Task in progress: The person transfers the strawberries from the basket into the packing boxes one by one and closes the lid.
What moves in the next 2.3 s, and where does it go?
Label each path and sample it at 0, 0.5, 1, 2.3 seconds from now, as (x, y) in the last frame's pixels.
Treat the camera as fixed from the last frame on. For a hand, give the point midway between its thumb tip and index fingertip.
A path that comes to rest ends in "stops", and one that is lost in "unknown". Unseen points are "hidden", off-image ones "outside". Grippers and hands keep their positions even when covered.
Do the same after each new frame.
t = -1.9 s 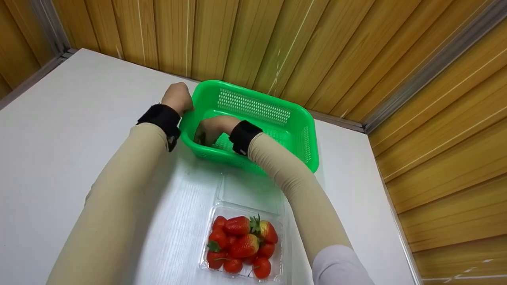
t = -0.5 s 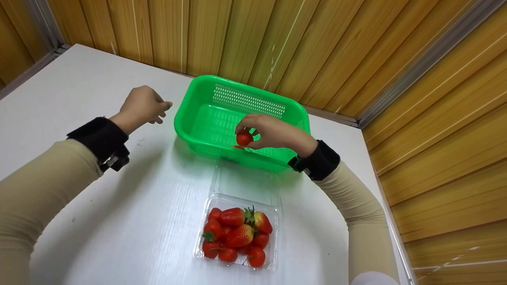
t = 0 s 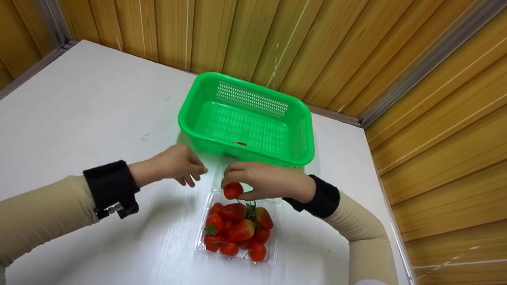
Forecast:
small red strawberry: (233, 190) (221, 205) (218, 209) (222, 204)
left hand: (208, 176) (215, 201) (216, 202) (205, 120)
right hand: (236, 197) (223, 211) (221, 211) (254, 153)

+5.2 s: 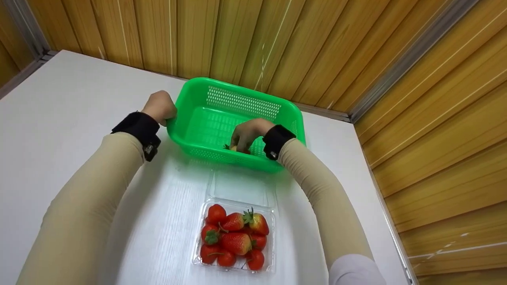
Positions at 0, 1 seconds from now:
yellow-red strawberry with green leaves: (236, 148) (257, 152)
left hand: (174, 117) (193, 124)
right hand: (242, 155) (258, 156)

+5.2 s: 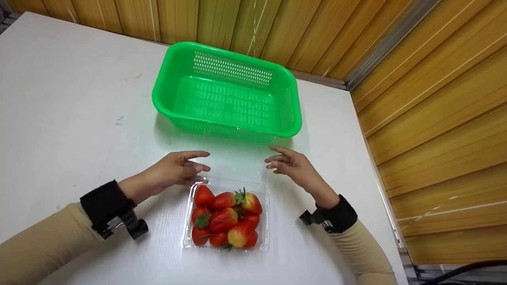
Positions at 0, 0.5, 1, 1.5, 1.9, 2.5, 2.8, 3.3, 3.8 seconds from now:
clear plastic clamshell box: (227, 215) (226, 188) (225, 174) (225, 175) (227, 173) (229, 174) (228, 174) (229, 171) (230, 169)
left hand: (210, 165) (210, 146) (207, 140) (189, 176) (195, 185) (199, 201) (203, 203) (203, 198) (203, 196)
right hand: (274, 157) (277, 140) (277, 141) (272, 164) (266, 178) (264, 183) (263, 184) (265, 181) (274, 189)

